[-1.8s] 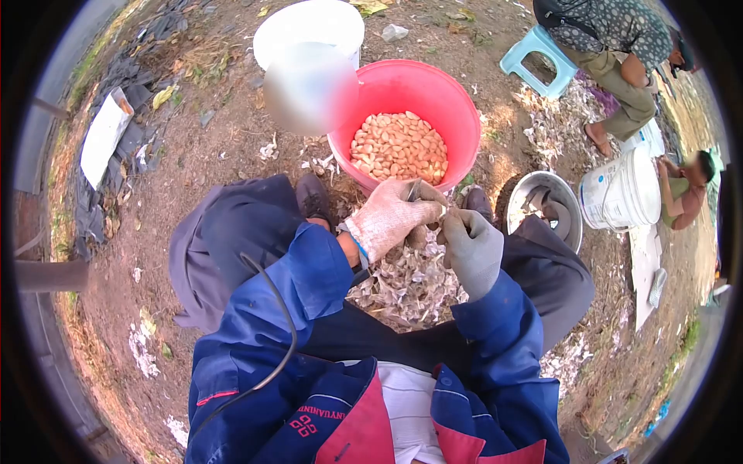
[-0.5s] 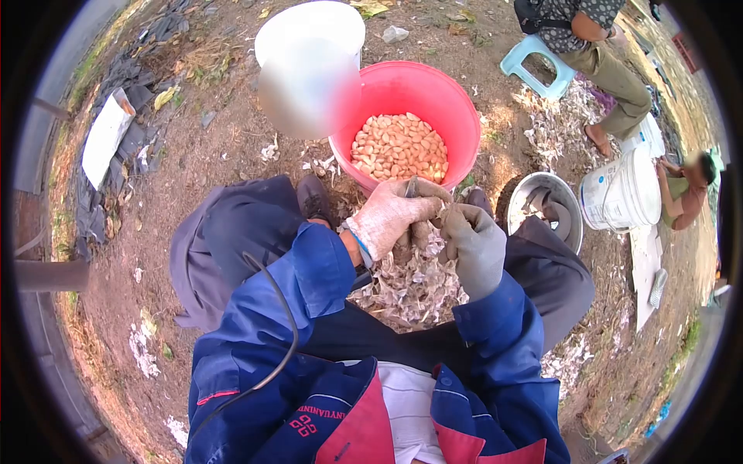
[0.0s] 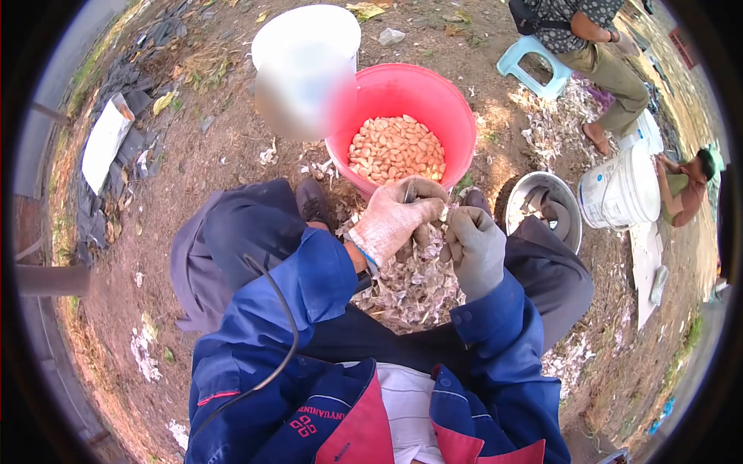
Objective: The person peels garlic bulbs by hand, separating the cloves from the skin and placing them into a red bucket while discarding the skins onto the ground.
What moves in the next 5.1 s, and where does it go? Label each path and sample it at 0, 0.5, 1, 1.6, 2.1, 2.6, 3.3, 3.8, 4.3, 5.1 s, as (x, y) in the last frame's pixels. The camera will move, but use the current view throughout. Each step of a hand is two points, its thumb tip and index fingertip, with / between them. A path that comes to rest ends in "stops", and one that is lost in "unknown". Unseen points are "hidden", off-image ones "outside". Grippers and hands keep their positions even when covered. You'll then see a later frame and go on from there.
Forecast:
small peeling knife: (409, 191) (409, 189) (397, 178) (357, 113) hidden hidden (442, 213) (444, 205) (435, 204) (421, 201)
garlic clove: (446, 212) (445, 212) (430, 195) (402, 128) hidden hidden hidden hidden hidden hidden
garlic clove: hidden hidden hidden hidden (450, 221) (444, 212) (449, 215) (451, 208) (453, 202) (442, 214)
left hand: (441, 209)/(443, 204) (435, 209)/(443, 204) (422, 190)/(431, 196) (393, 120)/(396, 132) (392, 295)/(386, 295) (417, 225)/(416, 209) (436, 228)/(444, 207) (435, 212)/(445, 202) (435, 203)/(444, 198) (435, 217)/(437, 202)
right hand: (456, 212)/(452, 225) (458, 208)/(454, 216) (464, 202)/(460, 217) (450, 214)/(444, 204) (443, 224)/(441, 212) (439, 223)/(445, 206) (440, 224)/(447, 199) (441, 219)/(443, 204) (474, 197)/(455, 195) (453, 205)/(441, 219)

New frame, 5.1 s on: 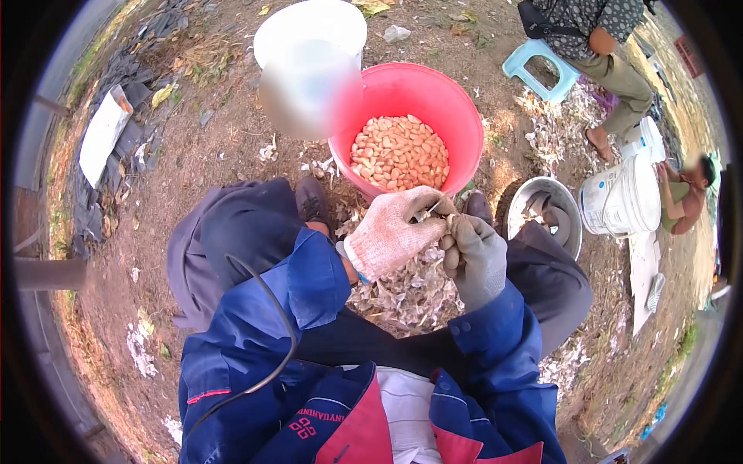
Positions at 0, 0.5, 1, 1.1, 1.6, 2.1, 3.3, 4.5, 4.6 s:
small peeling knife: (428, 210) (428, 208) (434, 199) (435, 199) (421, 200) (412, 190) (426, 201) (412, 178) (409, 174)
garlic clove: (449, 223) (453, 228) (454, 229) (455, 228) (442, 223) (439, 216) (449, 221) (439, 203) (437, 200)
left hand: (442, 227)/(444, 211) (447, 232)/(445, 223) (450, 228)/(451, 218) (453, 228)/(452, 219) (440, 223)/(439, 216) (436, 211)/(432, 208) (441, 217)/(439, 211) (433, 195)/(436, 203) (431, 185)/(434, 196)
right hand: (461, 214)/(448, 228) (464, 212)/(452, 224) (467, 212)/(454, 223) (466, 212)/(455, 221) (452, 216)/(442, 221) (440, 221)/(443, 215) (455, 228)/(452, 227) (437, 266)/(433, 265) (442, 261)/(439, 262)

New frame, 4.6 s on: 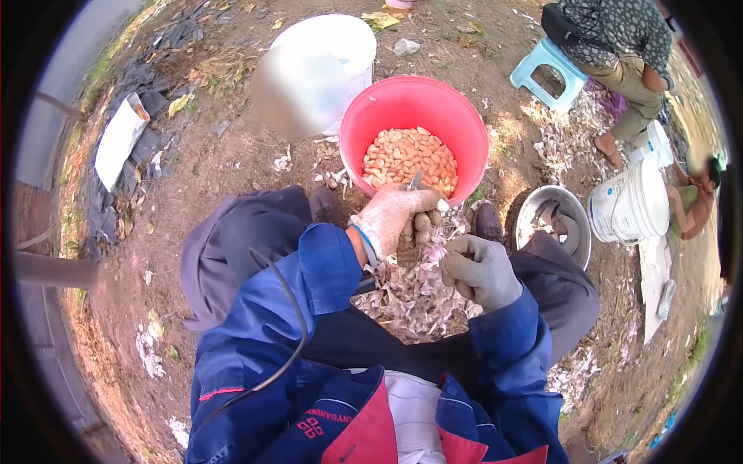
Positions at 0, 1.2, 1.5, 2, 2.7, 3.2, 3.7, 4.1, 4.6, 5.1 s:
small peeling knife: (416, 181) (424, 208) (434, 219) (432, 218) (439, 223) (444, 227) (442, 226) hidden hidden hidden
left hand: (436, 191)/(440, 202) (437, 221)/(436, 216) (449, 236)/(448, 226) (450, 230)/(445, 227) (435, 199)/(444, 216) (446, 241)/(446, 218) (447, 239)/(449, 217) (449, 221)/(453, 221) (453, 224)/(455, 222) (453, 225)/(457, 218)
right hand: (447, 263)/(444, 265) (461, 231)/(457, 203) (437, 241)/(452, 202) (438, 245)/(454, 197) (458, 226)/(455, 221) (455, 225)/(449, 225) (454, 232)/(448, 226) (459, 229)/(467, 215) (475, 220)/(459, 221) (475, 222)/(468, 218)

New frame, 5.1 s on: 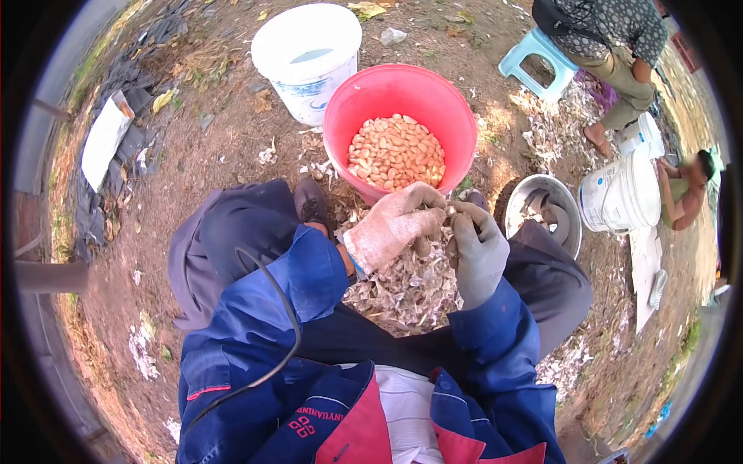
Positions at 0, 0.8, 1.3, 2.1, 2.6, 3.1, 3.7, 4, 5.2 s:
small peeling knife: hidden (409, 194) (420, 202) (426, 207) (430, 211) (426, 207) (428, 210) (432, 216) (433, 215)
right hand: (463, 212)/(456, 208) (460, 214)/(451, 215) (454, 219)/(446, 228) (450, 215)/(444, 210) (451, 217)/(447, 209) (454, 212)/(449, 208) (456, 214)/(449, 211) (455, 214)/(449, 212) (462, 213)/(452, 207)

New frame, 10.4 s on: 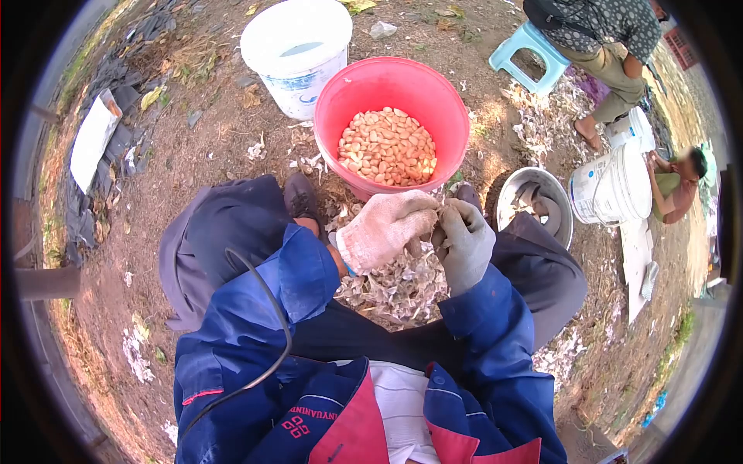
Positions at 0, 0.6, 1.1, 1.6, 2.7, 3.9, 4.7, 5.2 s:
small peeling knife: hidden hidden hidden (405, 236) (412, 194) (411, 194) hidden hidden
garlic clove: (440, 210) (448, 214) (449, 210) (429, 181) hidden (425, 194) (427, 191) (429, 190)
left hand: (431, 220)/(439, 209) (438, 223)/(447, 211) (427, 217)/(442, 210) (418, 252)/(412, 237) (420, 200)/(424, 180) (413, 207)/(417, 185) (414, 188)/(421, 191) (415, 190)/(421, 190)
right hand: (449, 206)/(439, 208) (459, 203)/(447, 209) (470, 197)/(449, 199) (444, 172)/(428, 180) (436, 180)/(411, 163) (436, 191)/(417, 195) (441, 196)/(432, 188) (448, 190)/(427, 182)

